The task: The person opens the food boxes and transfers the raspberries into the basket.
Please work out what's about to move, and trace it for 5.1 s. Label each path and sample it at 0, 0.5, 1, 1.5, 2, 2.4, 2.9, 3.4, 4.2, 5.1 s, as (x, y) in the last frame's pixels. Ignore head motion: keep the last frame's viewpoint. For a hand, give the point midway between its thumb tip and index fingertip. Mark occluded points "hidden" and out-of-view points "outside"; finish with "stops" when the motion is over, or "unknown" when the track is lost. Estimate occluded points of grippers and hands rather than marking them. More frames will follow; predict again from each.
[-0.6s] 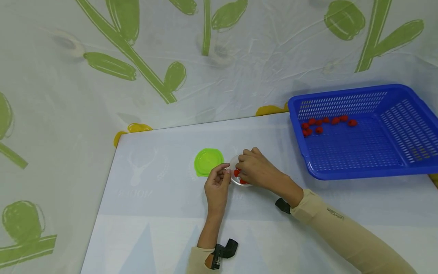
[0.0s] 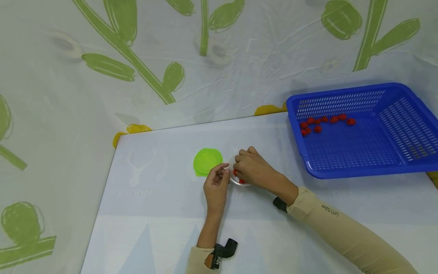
red raspberry: (235, 172) (238, 171) (247, 162) (268, 146) (293, 129) (309, 119) (323, 113) (326, 115) (326, 123) (324, 129)
right hand: (237, 172) (239, 172) (249, 164) (271, 148) (297, 132) (314, 122) (326, 114) (328, 114) (327, 122) (325, 125)

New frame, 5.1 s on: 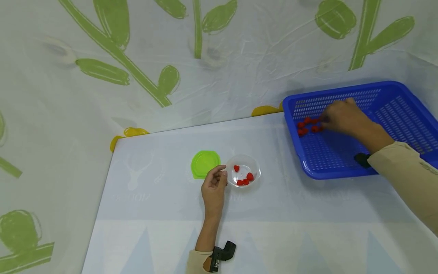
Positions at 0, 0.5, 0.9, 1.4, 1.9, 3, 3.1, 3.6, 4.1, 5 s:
right hand: (322, 125) (316, 121) (301, 132) (278, 148) (255, 165) (238, 171) (238, 171) (238, 169) (239, 169) (246, 168)

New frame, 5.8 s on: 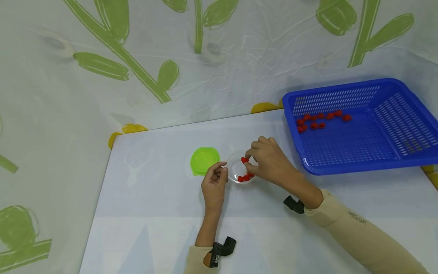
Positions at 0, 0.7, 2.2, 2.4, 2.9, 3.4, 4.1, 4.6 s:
red raspberry: (244, 160) (287, 129) (329, 111) (328, 114) (328, 118) (328, 124) stops
right hand: (245, 163) (291, 135) (331, 113) (330, 115) (330, 121) (330, 125) (324, 117) (312, 125)

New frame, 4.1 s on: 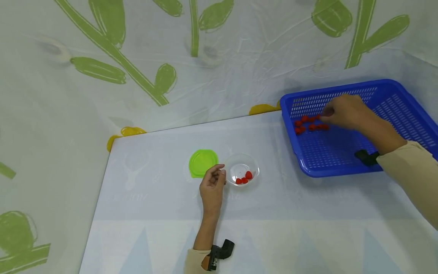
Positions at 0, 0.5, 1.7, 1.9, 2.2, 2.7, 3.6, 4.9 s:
red raspberry: (248, 175) (248, 175) (248, 175) (248, 175) (248, 175) (247, 174) hidden (268, 150)
right hand: (321, 118) (309, 127) (252, 164) (247, 169) (244, 174) (246, 175) (245, 174) (270, 155)

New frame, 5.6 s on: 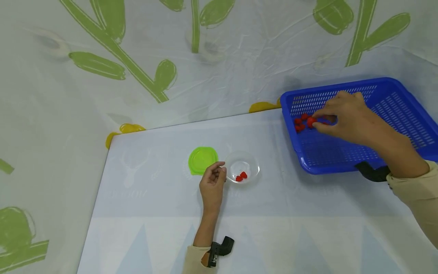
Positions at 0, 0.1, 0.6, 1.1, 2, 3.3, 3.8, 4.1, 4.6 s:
red raspberry: (311, 122) (316, 119) (332, 112) (334, 112) (332, 120) hidden hidden hidden (335, 129)
right hand: (314, 125) (318, 121) (335, 113) (335, 115) (333, 122) (326, 121) (316, 129) (308, 135) (285, 154)

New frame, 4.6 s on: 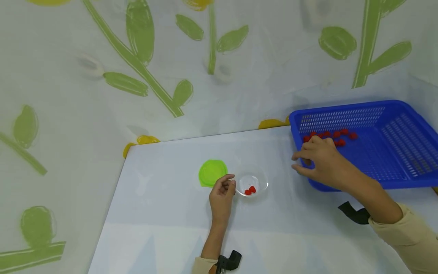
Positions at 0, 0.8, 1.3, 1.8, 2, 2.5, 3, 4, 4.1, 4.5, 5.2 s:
red raspberry: (253, 190) (253, 190) (253, 190) (252, 190) (252, 190) (252, 187) (261, 176) (335, 132) (339, 131) (348, 132) (349, 139)
right hand: (294, 167) (265, 188) (254, 190) (252, 194) (252, 193) (254, 190) (263, 180) (340, 136) (343, 134) (351, 133) (353, 141)

